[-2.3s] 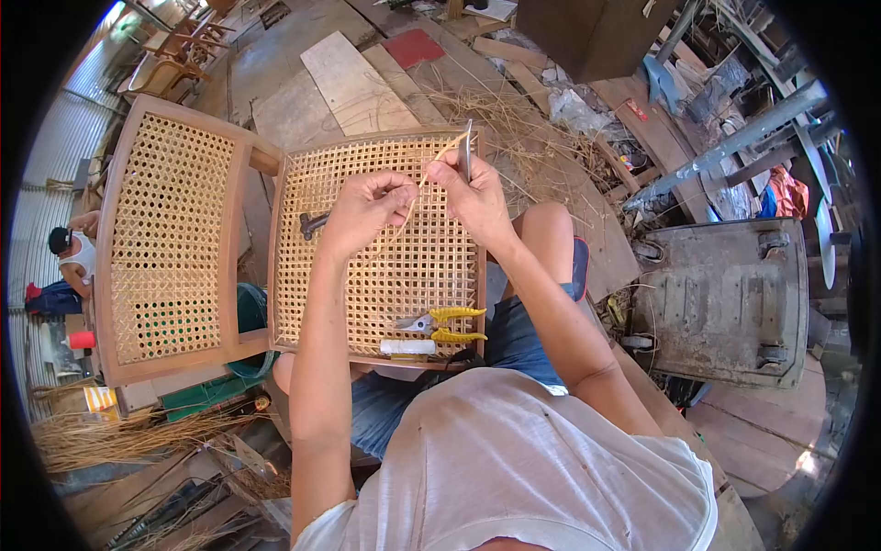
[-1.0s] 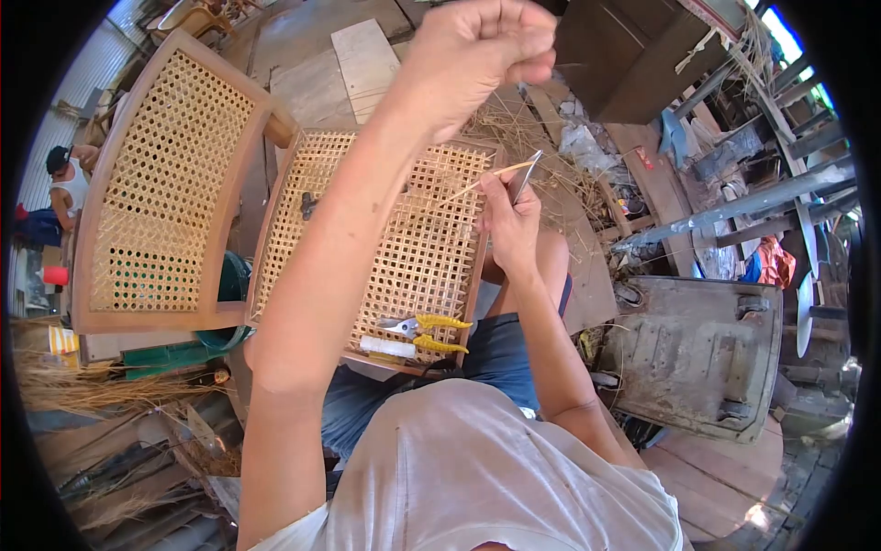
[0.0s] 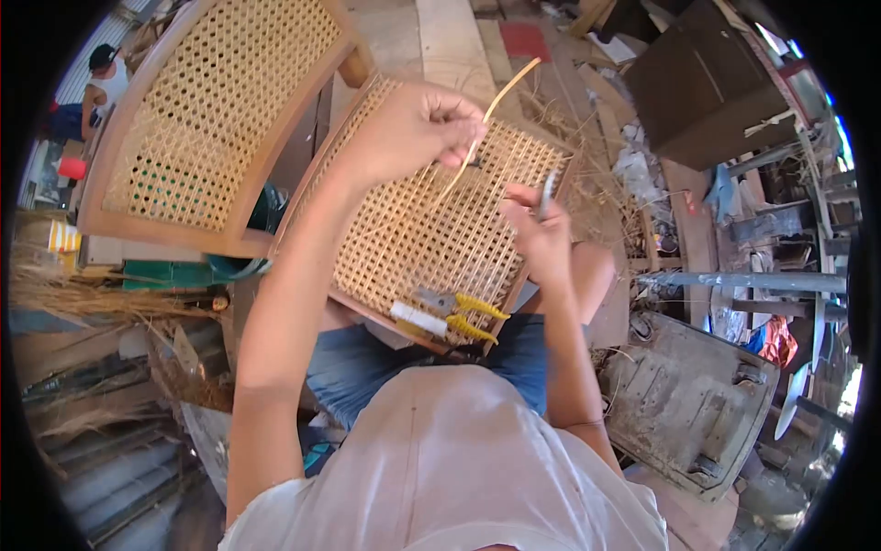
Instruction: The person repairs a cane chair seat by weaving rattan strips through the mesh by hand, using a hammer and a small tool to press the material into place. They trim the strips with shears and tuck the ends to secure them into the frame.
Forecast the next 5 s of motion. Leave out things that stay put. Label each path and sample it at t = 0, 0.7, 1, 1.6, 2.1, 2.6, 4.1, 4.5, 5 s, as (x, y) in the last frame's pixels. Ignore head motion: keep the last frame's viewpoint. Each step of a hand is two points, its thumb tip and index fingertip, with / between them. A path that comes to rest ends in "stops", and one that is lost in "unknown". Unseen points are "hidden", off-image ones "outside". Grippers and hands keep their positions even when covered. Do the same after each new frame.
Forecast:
thin rattan strip: (475, 142) (462, 141) (450, 158) (386, 198) (352, 222) (354, 228) (362, 215) (401, 194) (379, 225)
small pointed metal weaving tool: (546, 196) (498, 160) (492, 164) (487, 142) (394, 236) (376, 232) (384, 224) (423, 182) (396, 229)
left hand: (485, 129)/(483, 136) (453, 153)/(460, 157) (446, 121)/(443, 135) (321, 118)/(344, 123) (336, 227)/(339, 227) (342, 230)/(337, 228) (362, 233)/(346, 231) (387, 200)/(390, 201) (361, 217)/(356, 217)
right hand: (504, 207)/(506, 193) (449, 170)/(448, 180) (443, 182)/(446, 190) (435, 157)/(435, 150) (399, 245)/(403, 228) (384, 240)/(388, 240) (408, 235)/(412, 232) (425, 199)/(443, 199) (408, 236)/(409, 233)

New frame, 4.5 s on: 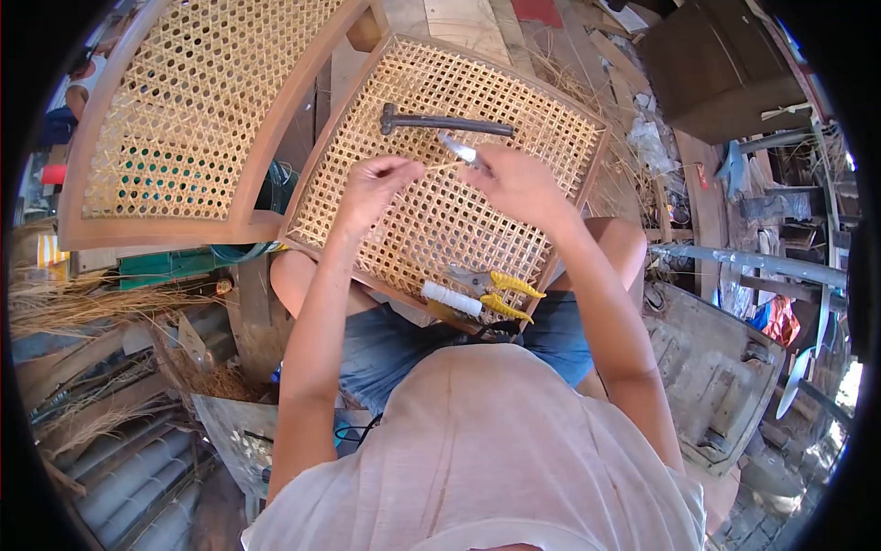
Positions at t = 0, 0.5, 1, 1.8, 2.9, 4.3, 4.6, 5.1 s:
thin rattan strip: (438, 167) (406, 199) (397, 197) (411, 195) (400, 182) (489, 170) (527, 131) (357, 171)
small pointed metal weaving tool: (464, 153) (427, 203) (420, 203) (427, 196) (443, 168) (600, 122) (648, 78) (418, 220)
left hand: (420, 172)/(423, 173) (386, 191)/(379, 190) (379, 187)/(374, 184) (404, 200)/(398, 193) (394, 208)/(369, 188) (372, 216)/(369, 199) (481, 159)/(488, 171) (382, 145)/(385, 146)
right hand: (468, 173)/(485, 173) (442, 212)/(442, 208) (430, 210)/(434, 208) (435, 210)/(440, 199) (431, 186)/(433, 181) (592, 117)/(593, 116) (619, 68)/(599, 57) (415, 229)/(421, 197)

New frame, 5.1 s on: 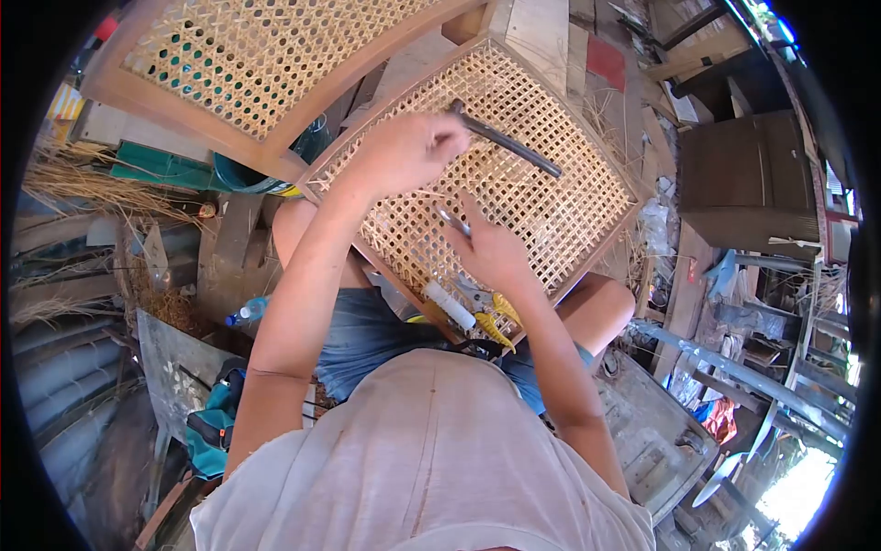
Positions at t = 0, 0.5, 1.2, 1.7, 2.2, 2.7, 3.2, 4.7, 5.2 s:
thin rattan strip: (438, 154) (452, 185) (450, 194) (430, 194) (536, 194) (476, 196) (466, 191) (466, 180) (531, 204)
small pointed metal weaving tool: (454, 222) (467, 205) (473, 206) (472, 193) (569, 188) (498, 212) (491, 206) (498, 189) (608, 212)
left hand: (470, 141)/(466, 142) (444, 186)/(435, 181) (433, 185)/(430, 182) (440, 172)/(436, 170) (494, 182)/(498, 179) (459, 186)/(455, 181) (458, 184)/(453, 178) (456, 199)/(459, 190) (454, 203)/(460, 191)
right hand: (450, 229)/(464, 201) (487, 216)/(487, 217) (479, 213)/(482, 209) (478, 214)/(484, 213) (571, 210)/(575, 212) (509, 224)/(510, 220) (501, 214)/(505, 218) (489, 198)/(490, 193) (609, 209)/(612, 199)

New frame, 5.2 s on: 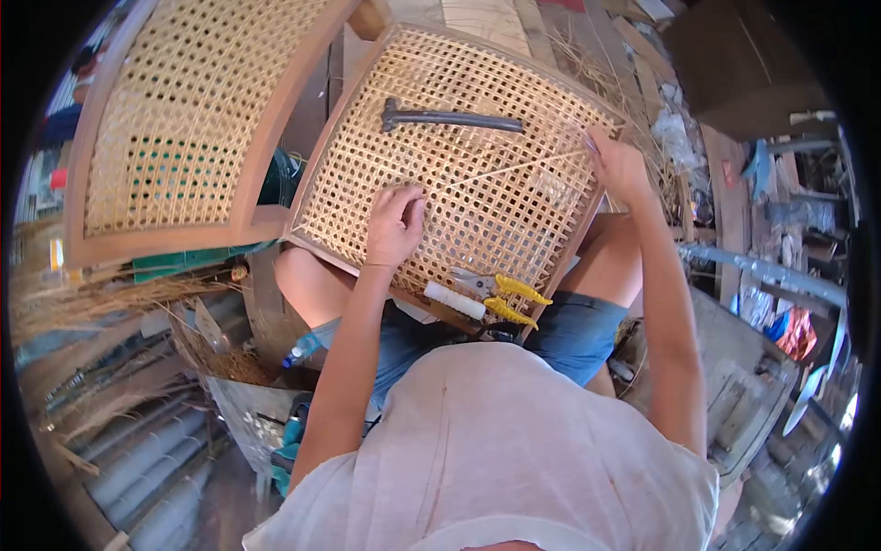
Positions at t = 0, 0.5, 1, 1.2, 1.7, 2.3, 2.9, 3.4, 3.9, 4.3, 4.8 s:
thin rattan strip: (502, 169) (512, 162) (510, 166) (496, 166) (496, 169) (485, 184) (372, 177) (438, 175) (444, 181) stops
small pointed metal weaving tool: (592, 146) (585, 67) (359, 220) (365, 221) (358, 224) (528, 243) (477, 186) (460, 184) (466, 183) (467, 185) (457, 182)
left hand: (419, 201)/(418, 188) (506, 183)/(498, 155) (502, 189)/(502, 166) (496, 188)/(495, 166) (490, 193)/(493, 169) (503, 157)/(502, 154) (305, 134)/(320, 122) (419, 175)/(412, 174) (430, 176)/(423, 174) (433, 171)/(429, 168) (435, 182)/(426, 181)
right hand: (592, 142)/(591, 130) (541, 91)/(535, 45) (368, 217)/(378, 215) (367, 224)/(387, 217) (357, 233)/(377, 227) (527, 261)/(526, 254) (502, 195)/(502, 196) (479, 192)/(482, 192) (480, 186)/(485, 182) (474, 190)/(480, 186) (472, 189)/(476, 189)

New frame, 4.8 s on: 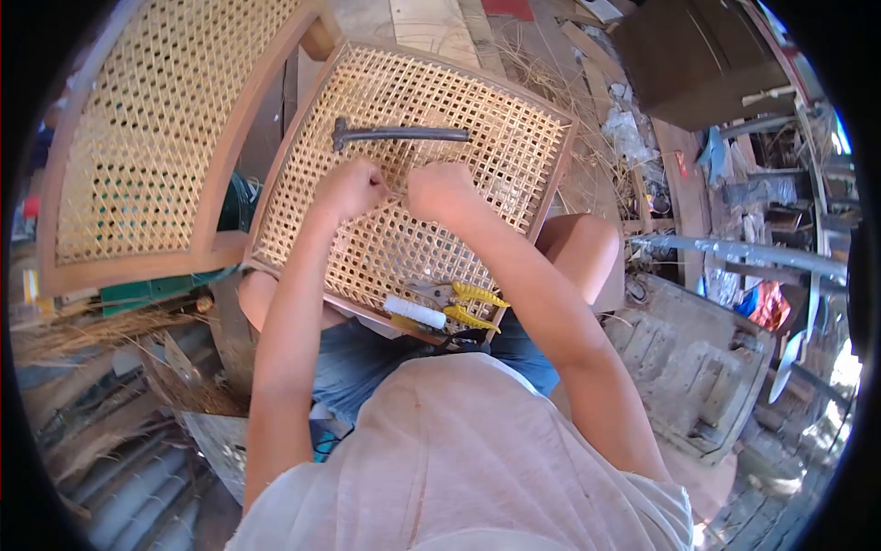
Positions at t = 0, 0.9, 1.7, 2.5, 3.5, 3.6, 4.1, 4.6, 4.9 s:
thin rattan strip: (395, 191) (416, 189) (410, 190) (395, 193) (478, 169) (485, 163) (404, 182) (419, 182) (431, 183)
small pointed metal weaving tool: (407, 194) (438, 192) (423, 191) (437, 185) (553, 144) (560, 138) (475, 185) (438, 187) (446, 187)
left hand: (386, 196)/(378, 196) (404, 179)/(398, 184) (414, 198)/(407, 190) (370, 194)/(373, 166) (398, 208)/(392, 197) (400, 192)/(393, 181) (401, 145)/(397, 145) (409, 181)/(399, 180) (421, 189)/(412, 187)
right hand: (423, 200)/(426, 200) (456, 198)/(459, 196) (442, 190)/(446, 187) (424, 198)/(420, 185) (559, 150)/(554, 139) (559, 136)/(560, 127) (488, 189)/(490, 183) (445, 193)/(456, 194) (455, 191)/(460, 191)

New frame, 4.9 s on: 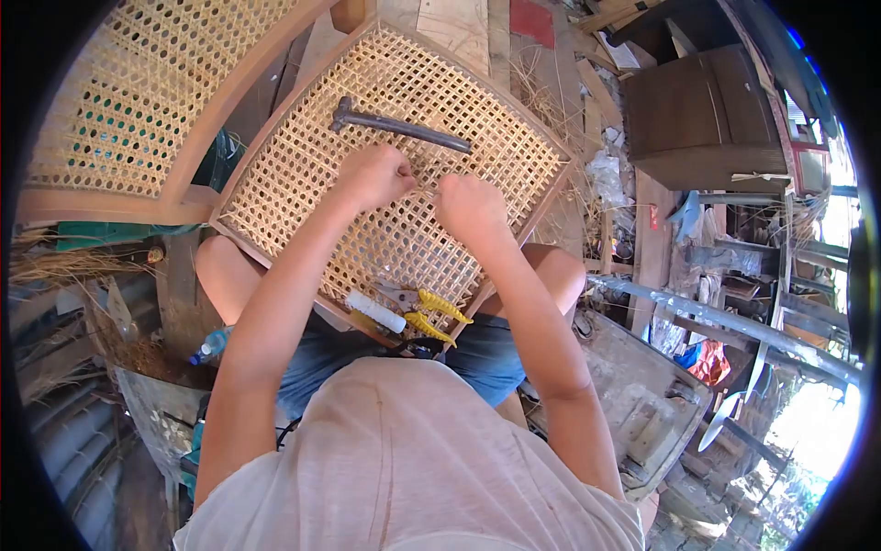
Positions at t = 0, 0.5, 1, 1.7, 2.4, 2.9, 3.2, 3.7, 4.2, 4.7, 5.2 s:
thin rattan strip: (423, 186) (485, 183) (439, 183) (432, 185) (430, 195) (469, 186) (482, 184) (467, 149) (440, 179) (454, 184) (475, 188)
small pointed metal weaving tool: (438, 194) (524, 179) (455, 193) (449, 178) (488, 182) (515, 171) (551, 174) (495, 184) (479, 187) (464, 191) (524, 187)
left hand: (412, 190)/(402, 186) (450, 195)/(442, 179) (426, 176)/(419, 179) (436, 189)/(429, 182) (421, 191)/(420, 172) (416, 194)/(421, 187) (417, 197)/(419, 178) (455, 152)/(448, 152) (431, 173)/(421, 171) (444, 180)/(435, 179) (446, 190)/(440, 184)
right hand: (446, 201)/(450, 201) (528, 193)/(539, 193) (470, 201)/(470, 199) (460, 189)/(467, 184) (473, 193)/(478, 200) (518, 183)/(523, 172) (553, 181)/(555, 171) (495, 193)/(503, 187) (466, 195)/(468, 192) (475, 193)/(479, 190) (517, 196)/(517, 204)

